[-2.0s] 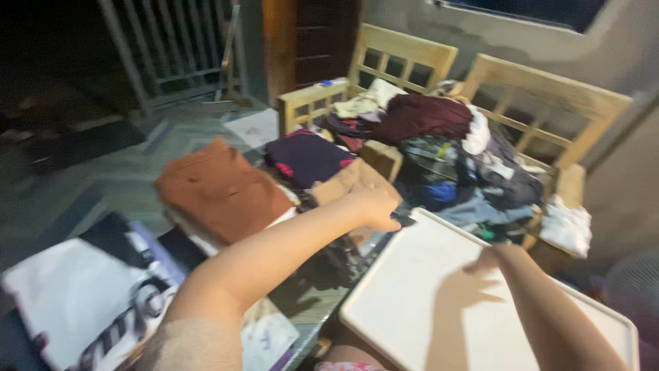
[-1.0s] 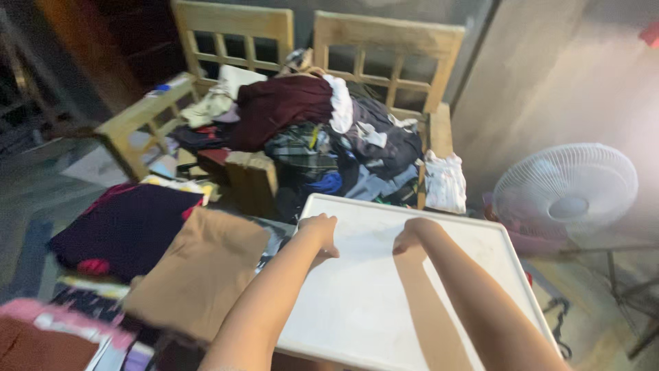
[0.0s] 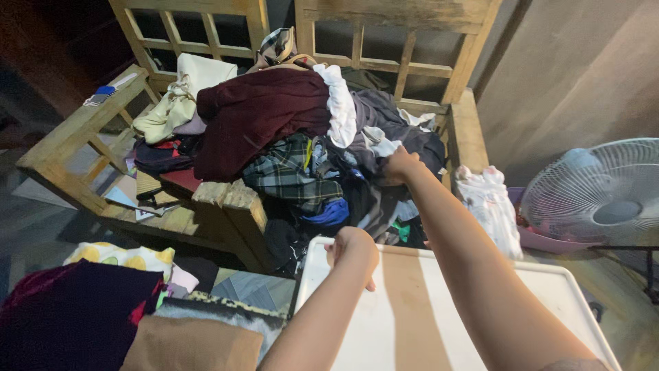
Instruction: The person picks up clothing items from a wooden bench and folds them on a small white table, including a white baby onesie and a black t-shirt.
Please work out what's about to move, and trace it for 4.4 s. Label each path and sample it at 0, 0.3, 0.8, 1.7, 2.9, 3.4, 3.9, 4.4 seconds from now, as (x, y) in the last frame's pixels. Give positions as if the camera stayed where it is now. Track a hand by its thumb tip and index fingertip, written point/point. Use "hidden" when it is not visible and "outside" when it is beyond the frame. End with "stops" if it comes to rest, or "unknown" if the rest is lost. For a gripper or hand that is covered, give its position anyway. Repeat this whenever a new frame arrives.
white baby onesie: (339, 105) (339, 105) (344, 105) (586, 332) outside stops
white sock with gray sole: (381, 142) (378, 137) (390, 146) outside outside outside outside outside
left hand: (365, 285)/(338, 265) (361, 281)/(340, 261) (356, 273)/(344, 255) (346, 288)/(335, 281) outside/(557, 370) (483, 346)/(475, 336) (432, 362)/(415, 337) outside/(476, 357)
right hand: (383, 172)/(384, 166) (388, 136)/(393, 133) (350, 138)/(360, 136) outside/(632, 94) outside (504, 356)/(512, 354) outside/(457, 361) (481, 351)/(469, 330)

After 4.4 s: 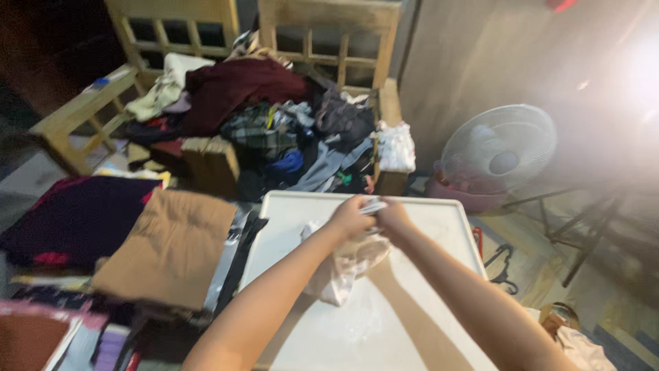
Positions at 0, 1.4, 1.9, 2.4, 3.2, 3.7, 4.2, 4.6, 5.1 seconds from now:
white sock with gray sole: (372, 207) (363, 193) (358, 188) (361, 177) (396, 167) (407, 174) (373, 216) (373, 221) (372, 226)
left hand: (373, 220)/(367, 211) (364, 203)/(353, 188) (352, 195)/(363, 182) (326, 171)/(341, 182) (362, 199)/(349, 177) (368, 182)/(381, 188) (343, 214)/(326, 199) (339, 222)/(329, 208) (339, 223)/(340, 219)
right hand: (373, 212)/(367, 204) (370, 194)/(363, 189) (366, 174)/(350, 177) (397, 158)/(389, 161) (443, 140)/(434, 140) (450, 139)/(445, 134) (422, 209)/(428, 202) (358, 229)/(355, 213) (416, 211)/(411, 210)

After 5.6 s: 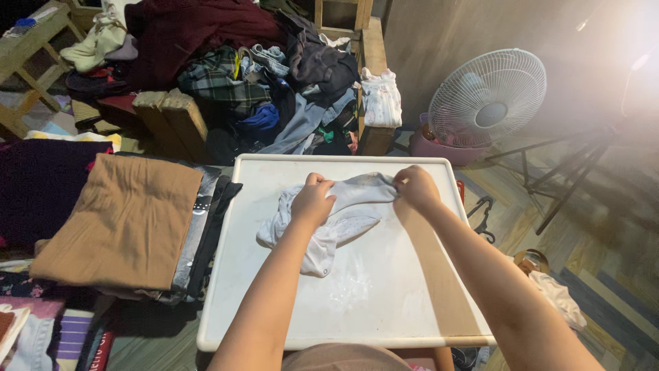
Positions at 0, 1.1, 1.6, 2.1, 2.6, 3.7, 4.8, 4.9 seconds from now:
white baby onesie: (323, 235) (323, 235) (323, 235) (323, 235) (323, 235) (359, 141) (356, 159) (357, 165)
white sock with gray sole: (361, 190) (371, 175) (468, 135) (647, 227) hidden hidden hidden hidden
left hand: (335, 198)/(333, 185) (350, 171)/(344, 170) (457, 130)/(455, 120) (593, 203)/(575, 175) (411, 186)/(403, 177) (323, 111)/(320, 115) (335, 128)/(349, 128) (339, 140)/(349, 139)
right hand: (398, 186)/(397, 183) (399, 174)/(412, 172) (497, 124)/(495, 104) outside/(658, 231) (538, 223)/(535, 224) (396, 85)/(404, 88) (370, 155)/(368, 152) (386, 145)/(374, 137)

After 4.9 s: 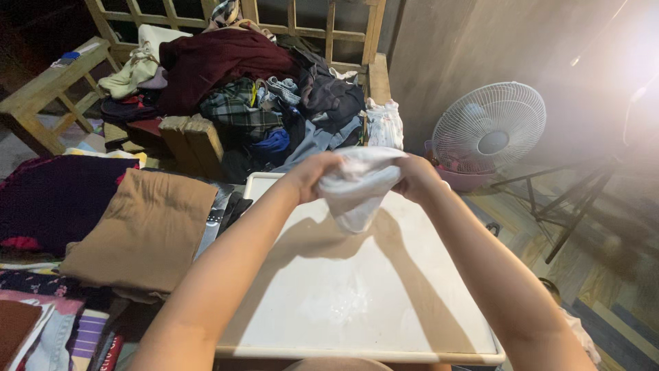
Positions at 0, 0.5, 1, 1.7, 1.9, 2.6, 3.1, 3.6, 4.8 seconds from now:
white baby onesie: (359, 183) (351, 190) (360, 200) (345, 188) (348, 187) (361, 212) (367, 220) (359, 226) (365, 230)
left hand: (342, 160)/(352, 159) (337, 158)/(349, 161) (333, 179)/(336, 175) (345, 166)/(359, 172) (345, 172)/(350, 172) (364, 188)/(354, 173) (371, 173)/(367, 164) (352, 192)/(339, 182) (366, 210)/(363, 202)
right hand: (386, 164)/(376, 158) (362, 195)/(366, 189) (382, 169)/(359, 170) (386, 175)/(376, 176) (376, 178)/(378, 179) (367, 173)/(371, 166) (375, 179)/(377, 171) (359, 189)/(367, 178) (373, 185)/(388, 185)

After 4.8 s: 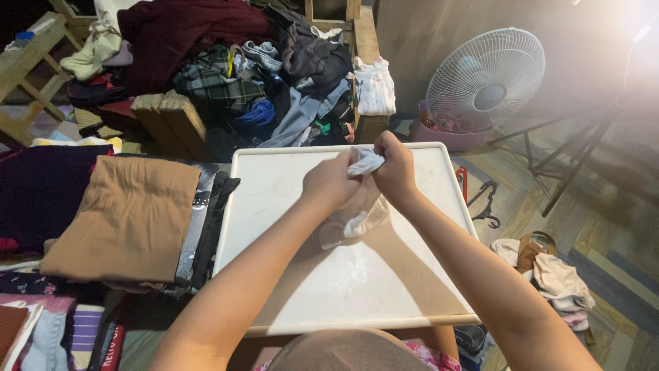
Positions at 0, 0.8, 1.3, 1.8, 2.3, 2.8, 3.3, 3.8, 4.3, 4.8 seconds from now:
white baby onesie: (358, 203) (354, 205) (343, 207) (345, 200) (348, 200) (349, 172) (339, 191) (325, 210) (313, 223) (316, 171)
small white table: (345, 229) (345, 229) (345, 229) (345, 229) (345, 229) (345, 229) (345, 229) (352, 248) (346, 251) (361, 315)
left hand: (358, 181)/(356, 173) (346, 156)/(342, 146) (326, 158)/(318, 146) (339, 156)/(331, 145) (336, 158)/(354, 152) (333, 144)/(345, 136) (302, 189)/(293, 183) (302, 172)/(291, 174) (291, 187)/(280, 187) (318, 128)/(318, 91)
right hand: (364, 154)/(380, 153) (356, 157)/(363, 157) (339, 161)/(349, 153) (350, 152)/(348, 143) (353, 147)/(350, 140) (418, 87)/(419, 79) (458, 119)/(453, 115) (465, 205)/(472, 208) (465, 215)/(467, 213) (386, 168)/(382, 156)

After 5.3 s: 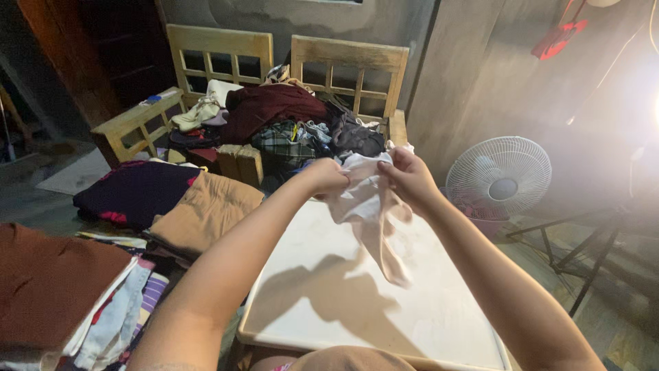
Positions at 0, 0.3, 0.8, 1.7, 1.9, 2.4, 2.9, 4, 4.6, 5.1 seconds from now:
white baby onesie: (366, 201) (339, 215) (352, 217) (344, 228) (344, 232) (348, 225) (350, 227) (351, 232) (365, 211) (356, 193)
left hand: (348, 183)/(344, 181) (364, 164)/(366, 170) (350, 183)/(343, 174) (349, 182)/(343, 176) (371, 179)/(364, 175) (357, 184)/(355, 174) (350, 186)/(344, 180) (374, 191)/(367, 183) (360, 163)/(382, 173) (361, 163)/(366, 160)
right hand: (382, 165)/(380, 164) (372, 203)/(374, 194) (368, 186)/(369, 170) (361, 188)/(366, 173) (365, 186)/(370, 179) (362, 204)/(359, 189) (363, 195)/(366, 189) (365, 191)/(373, 182) (379, 180)/(370, 169) (425, 140)/(426, 139)

